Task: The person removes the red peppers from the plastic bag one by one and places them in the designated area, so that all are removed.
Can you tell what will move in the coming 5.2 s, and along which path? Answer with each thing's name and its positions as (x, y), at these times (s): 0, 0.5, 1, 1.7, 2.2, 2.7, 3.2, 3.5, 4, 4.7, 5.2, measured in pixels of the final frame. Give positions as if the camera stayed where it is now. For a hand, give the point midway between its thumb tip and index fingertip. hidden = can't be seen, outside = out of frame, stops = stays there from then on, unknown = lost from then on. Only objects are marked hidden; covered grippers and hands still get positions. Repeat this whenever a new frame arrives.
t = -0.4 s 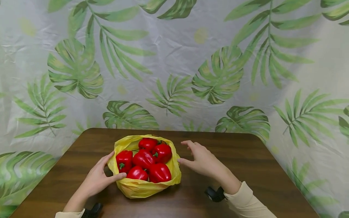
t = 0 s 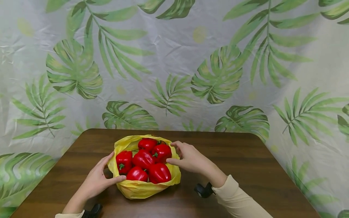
red bell pepper: (160, 173) (160, 173) (160, 173) (160, 173) (160, 175) (160, 176) (160, 175) (160, 173) (161, 169) (164, 159) (170, 151)
right hand: (171, 152) (164, 155) (159, 159) (158, 166) (157, 169) (157, 169) (157, 167) (158, 164) (159, 160) (164, 151) (172, 142)

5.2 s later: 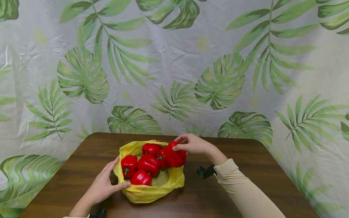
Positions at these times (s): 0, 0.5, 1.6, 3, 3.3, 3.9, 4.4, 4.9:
red bell pepper: (174, 155) (184, 152) (195, 156) (196, 155) (196, 155) (197, 155) stops
right hand: (176, 146) (186, 143) (199, 148) (200, 147) (202, 147) (204, 147) (205, 147) (207, 148)

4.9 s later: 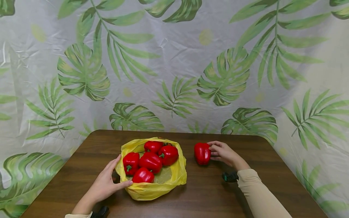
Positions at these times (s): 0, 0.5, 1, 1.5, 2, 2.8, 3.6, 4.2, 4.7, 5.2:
right hand: (210, 146) (210, 145) (210, 139) (205, 132) (189, 132) (169, 142) (166, 149) (166, 151) stops

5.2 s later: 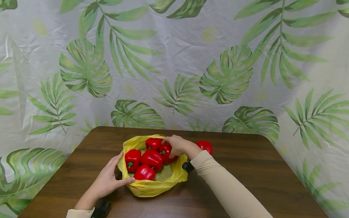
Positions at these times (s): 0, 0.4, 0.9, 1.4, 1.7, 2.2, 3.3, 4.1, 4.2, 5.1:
red bell pepper: (169, 153) (169, 153) (170, 152) (170, 149) (170, 148) (170, 143) (189, 139) (203, 139) (205, 139) (220, 141)
right hand: (168, 151) (167, 151) (167, 148) (168, 144) (169, 143) (171, 136) (193, 131) (208, 131) (210, 131) (225, 135)

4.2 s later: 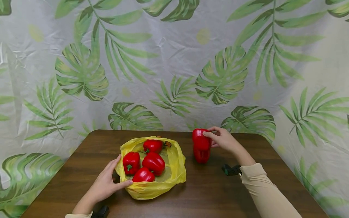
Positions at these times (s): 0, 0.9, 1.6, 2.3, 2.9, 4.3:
red bell pepper: (202, 140) (217, 141) (219, 146) (218, 151) stops
right hand: (207, 132) (222, 135) (224, 141) (224, 146) stops

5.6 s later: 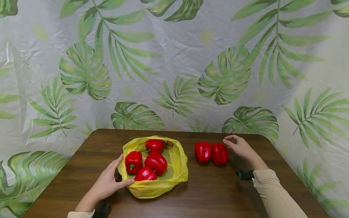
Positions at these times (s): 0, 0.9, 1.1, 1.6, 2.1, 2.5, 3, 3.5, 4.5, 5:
right hand: (225, 140) (203, 134) (199, 135) (189, 136) (175, 140) (168, 147) (159, 153) (156, 156) stops

